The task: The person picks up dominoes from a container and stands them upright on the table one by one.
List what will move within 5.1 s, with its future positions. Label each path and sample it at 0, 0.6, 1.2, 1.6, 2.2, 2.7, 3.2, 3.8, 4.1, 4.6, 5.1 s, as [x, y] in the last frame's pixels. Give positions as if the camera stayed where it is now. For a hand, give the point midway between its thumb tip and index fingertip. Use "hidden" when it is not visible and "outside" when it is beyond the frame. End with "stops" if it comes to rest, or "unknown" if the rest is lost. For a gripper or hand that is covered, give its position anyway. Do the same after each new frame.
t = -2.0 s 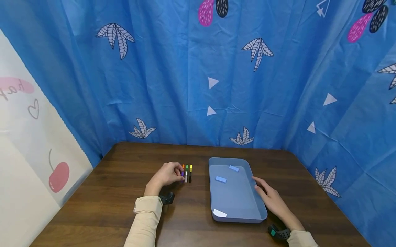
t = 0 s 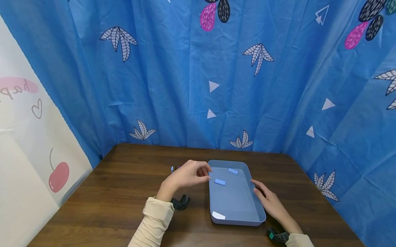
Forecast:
left hand: [210, 179] [225, 196] [230, 209] [229, 214] [227, 219] stops

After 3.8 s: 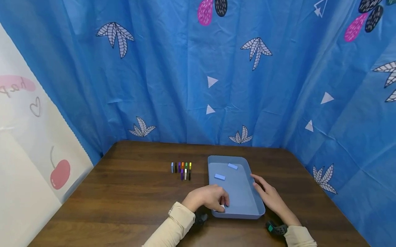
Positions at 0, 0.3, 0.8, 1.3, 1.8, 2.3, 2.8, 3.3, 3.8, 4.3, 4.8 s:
white domino: [222, 207] [222, 207] [222, 207] [220, 207] [217, 208] [215, 208] [216, 209] [217, 207] [218, 206] [217, 202] [216, 196]
left hand: [224, 212] [224, 212] [224, 213] [224, 214] [224, 212] [224, 210] [225, 209] [226, 207] [226, 206] [225, 202] [221, 196]

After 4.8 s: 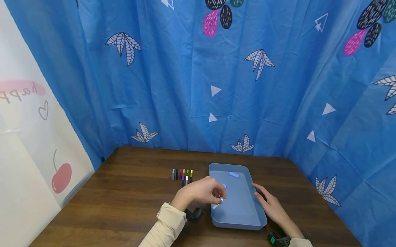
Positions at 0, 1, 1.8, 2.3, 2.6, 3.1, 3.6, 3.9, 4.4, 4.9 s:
white domino: [217, 204] [209, 191] [198, 181] [192, 179] [188, 179] [181, 178] [179, 179] stops
left hand: [222, 204] [212, 191] [200, 179] [194, 177] [190, 176] [182, 176] [179, 178] [178, 179] stops

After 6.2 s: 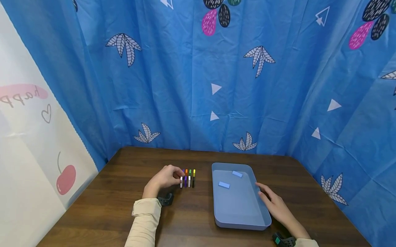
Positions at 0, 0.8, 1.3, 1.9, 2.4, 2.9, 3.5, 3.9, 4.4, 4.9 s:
left hand: [181, 182] [181, 182] [181, 180] [183, 175] [190, 171] [197, 170] [209, 174] [214, 176] [220, 180] [224, 181]

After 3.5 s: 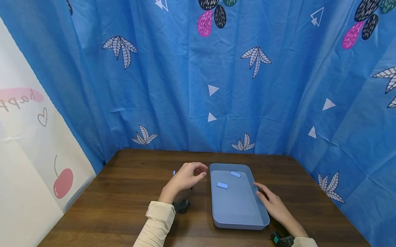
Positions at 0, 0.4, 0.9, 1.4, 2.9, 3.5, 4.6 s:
left hand: [206, 174] [211, 176] [217, 180] [221, 181] [230, 186] [229, 186] [226, 188]

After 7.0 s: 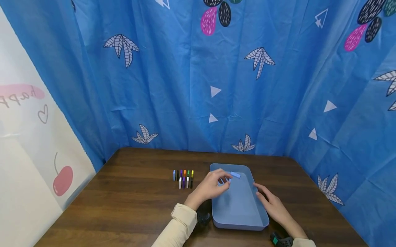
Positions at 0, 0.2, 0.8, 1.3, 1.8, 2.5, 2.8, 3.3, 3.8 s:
light blue domino: [228, 181] [228, 180] [224, 177] [217, 178] [210, 177] [200, 173] [195, 174] [186, 175] [179, 176]
left hand: [232, 183] [232, 181] [226, 178] [219, 179] [212, 176] [202, 173] [196, 173] [186, 174] [179, 176]

